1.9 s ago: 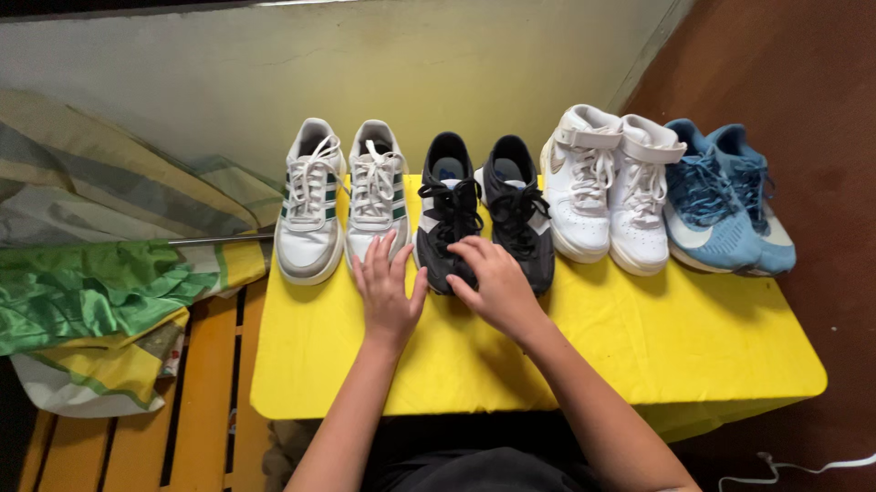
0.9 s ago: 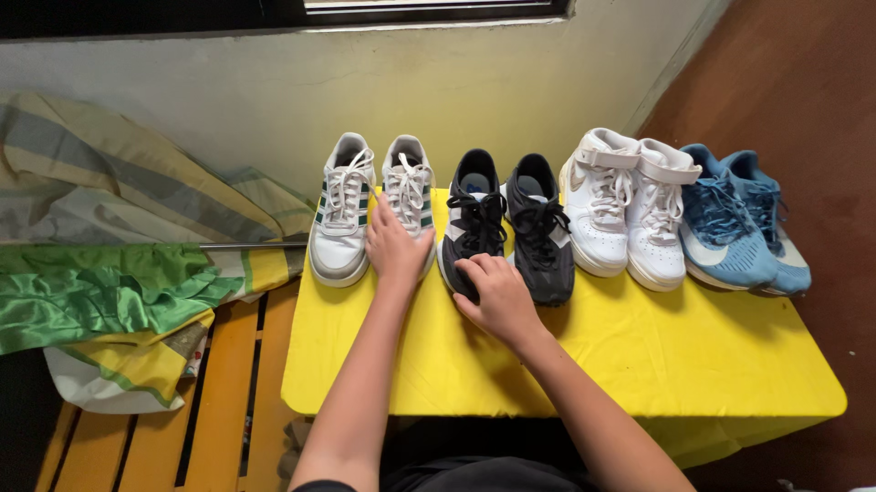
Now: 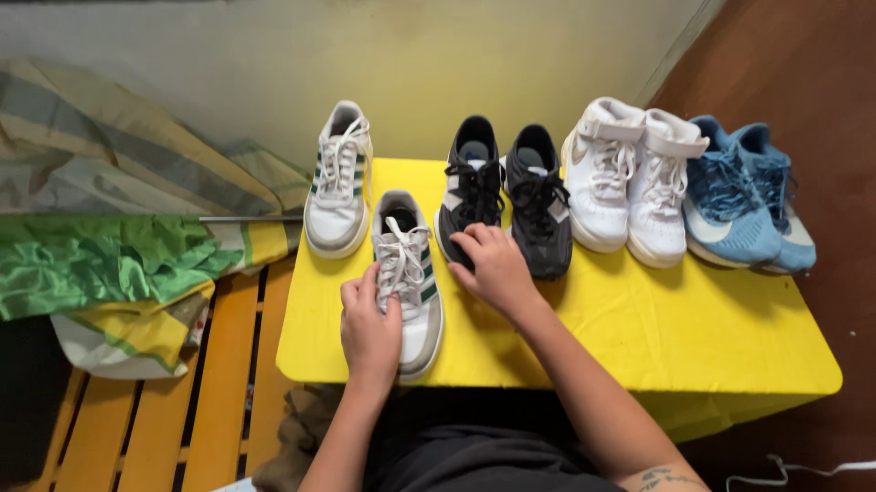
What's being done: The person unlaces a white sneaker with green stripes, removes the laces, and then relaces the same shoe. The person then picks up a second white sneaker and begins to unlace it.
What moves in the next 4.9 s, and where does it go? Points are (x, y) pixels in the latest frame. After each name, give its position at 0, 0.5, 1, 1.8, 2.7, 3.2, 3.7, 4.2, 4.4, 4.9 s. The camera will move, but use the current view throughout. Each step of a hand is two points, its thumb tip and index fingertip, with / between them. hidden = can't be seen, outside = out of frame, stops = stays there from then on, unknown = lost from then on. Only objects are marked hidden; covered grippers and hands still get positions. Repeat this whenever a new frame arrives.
white sneaker with green stripes: (408, 284) (431, 323) (432, 333) (434, 330) (434, 327) (443, 331) (437, 327) (439, 326) (439, 326) (428, 325)
white shoelace: (404, 262) (428, 296) (425, 313) (433, 310) (431, 309) (441, 301) (434, 305) (442, 312) (441, 314) (422, 307)
left hand: (395, 296)/(377, 264) (428, 340)/(405, 302) (411, 295)/(408, 298) (427, 299)/(422, 280) (392, 240)/(393, 222) (436, 276)/(436, 287) (319, 242)/(301, 236) (443, 295)/(436, 283) (436, 295)/(432, 284) (375, 261)/(378, 287)
right hand: (454, 267)/(456, 238) (455, 286)/(447, 271) (436, 299)/(432, 282) (448, 272)/(455, 277) (454, 287)/(465, 263) (453, 274)/(452, 264) (569, 203)/(576, 176) (452, 285)/(437, 271) (454, 290)/(439, 274) (452, 296)/(437, 275)

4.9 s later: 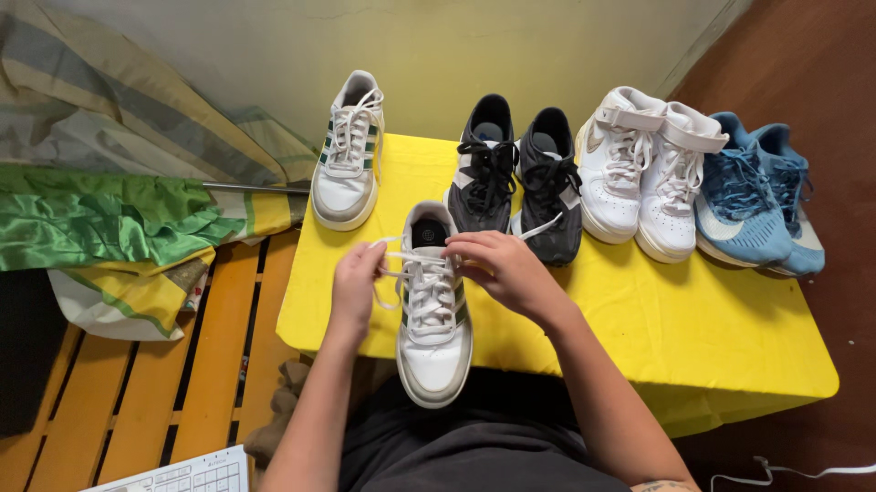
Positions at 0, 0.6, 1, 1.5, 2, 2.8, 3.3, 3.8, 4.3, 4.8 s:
white shoelace: (428, 284) (431, 292) (432, 289) (428, 288) (427, 293) (436, 296) (439, 286) (438, 294) (446, 298) (425, 289)
left hand: (383, 236)/(385, 263) (410, 238)/(413, 240) (413, 252)/(399, 244) (403, 234)/(410, 239) (391, 251)/(377, 227) (423, 257)/(415, 247) (423, 257)/(415, 247) (420, 258)/(411, 247) (451, 275)/(438, 266) (397, 248)/(399, 255)
right hand: (460, 274)/(446, 251) (456, 259)/(449, 253) (454, 257)/(449, 248) (455, 260)/(447, 250) (442, 265)/(440, 252) (437, 266)/(434, 251) (497, 225)/(500, 196) (511, 203)/(517, 204) (455, 259)/(449, 243) (446, 262)/(446, 252)

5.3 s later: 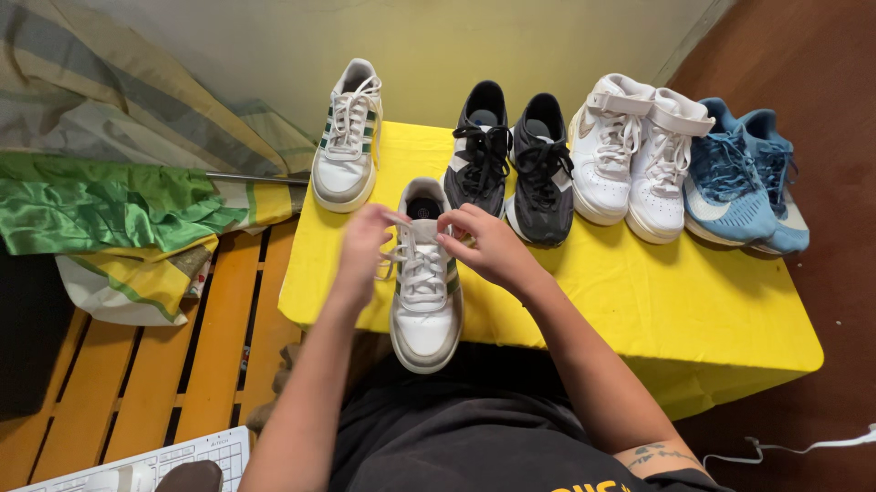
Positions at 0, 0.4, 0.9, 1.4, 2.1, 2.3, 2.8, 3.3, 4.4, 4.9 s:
white shoelace: (420, 271) (431, 275) (420, 269) (424, 271) (430, 275) (432, 274) (431, 274) (436, 273) (444, 279) (434, 274)
left hand: (381, 214)/(394, 213) (428, 251)/(421, 243) (375, 211)/(385, 219) (391, 223)/(384, 213) (415, 229)/(410, 226) (414, 230)/(411, 228) (413, 229)/(409, 225) (413, 229)/(409, 227) (442, 256)/(439, 245) (431, 249)/(432, 249)
right hand: (440, 241)/(441, 232) (440, 241)/(441, 230) (441, 243)/(442, 232) (432, 257)/(433, 243) (430, 257)/(428, 238) (443, 234)/(451, 233) (431, 258)/(425, 234) (482, 194)/(493, 197) (445, 233)/(451, 218) (452, 229)/(451, 223)

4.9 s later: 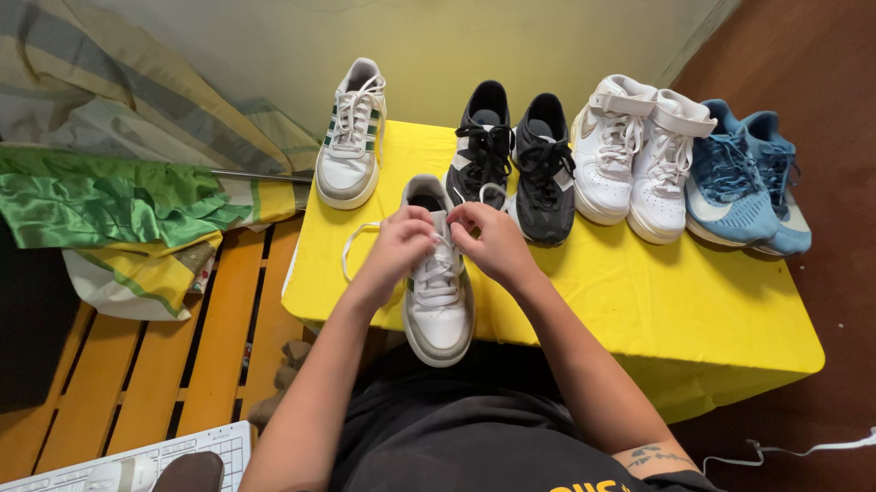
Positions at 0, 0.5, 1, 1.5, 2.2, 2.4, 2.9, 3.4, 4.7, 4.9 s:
left hand: (432, 247)/(434, 247) (430, 246)/(434, 236) (349, 193)/(353, 191) (446, 259)/(443, 257) (398, 230)/(388, 197) (410, 239)/(419, 224) (421, 239)/(422, 222) (415, 263)/(399, 256) (419, 237)/(416, 219) (419, 238)/(417, 218)
right hand: (453, 228)/(452, 222) (449, 228)/(450, 221) (451, 232)/(451, 225) (451, 233)/(451, 226) (447, 231)/(448, 222) (440, 252)/(436, 233) (489, 185)/(482, 192) (512, 173)/(528, 125) (434, 254)/(429, 236) (428, 243)/(431, 233)

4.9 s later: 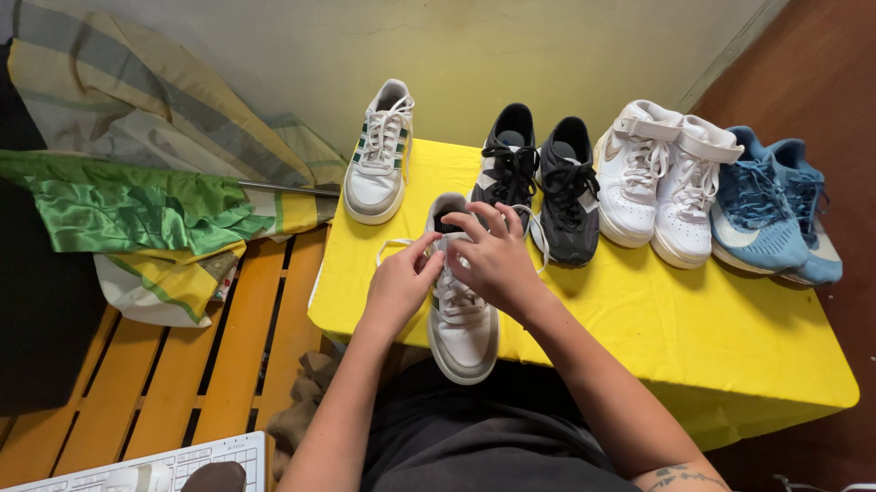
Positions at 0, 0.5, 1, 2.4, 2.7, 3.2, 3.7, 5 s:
left hand: (442, 257)/(440, 236) (441, 256)/(438, 234) (446, 256)/(442, 232) (459, 284)/(447, 270) (422, 260)/(431, 265) (457, 273)/(449, 265) (397, 243)/(396, 232) (451, 268)/(441, 243)
right hand: (450, 262)/(453, 252) (476, 237)/(484, 237) (458, 272)/(459, 262) (471, 264)/(464, 245) (478, 264)/(461, 246) (486, 263)/(457, 245) (491, 265)/(458, 249) (463, 283)/(466, 269)

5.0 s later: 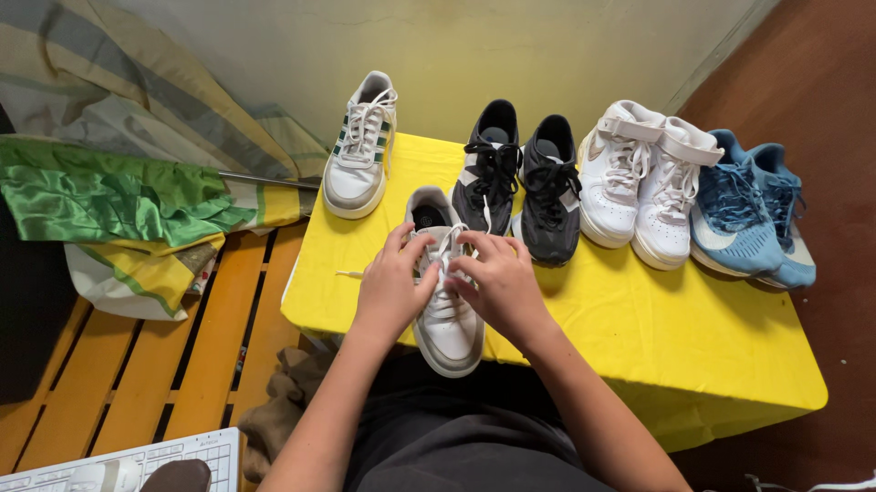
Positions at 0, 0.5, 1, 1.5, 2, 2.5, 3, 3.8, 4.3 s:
left hand: (439, 266)/(430, 241) (439, 269)/(432, 243) (440, 269)/(433, 244) (441, 268)/(435, 243) (437, 270)/(432, 241) (435, 269)/(431, 239) (436, 272)/(431, 245) (421, 273)/(426, 276) (449, 279)/(445, 275)
right hand: (451, 281)/(455, 268) (467, 274)/(472, 260) (462, 271)/(467, 268) (462, 276)/(467, 267) (489, 252)/(481, 247) (548, 209)/(536, 219) (550, 214)/(541, 221) (452, 260)/(460, 227) (453, 249)/(458, 224)

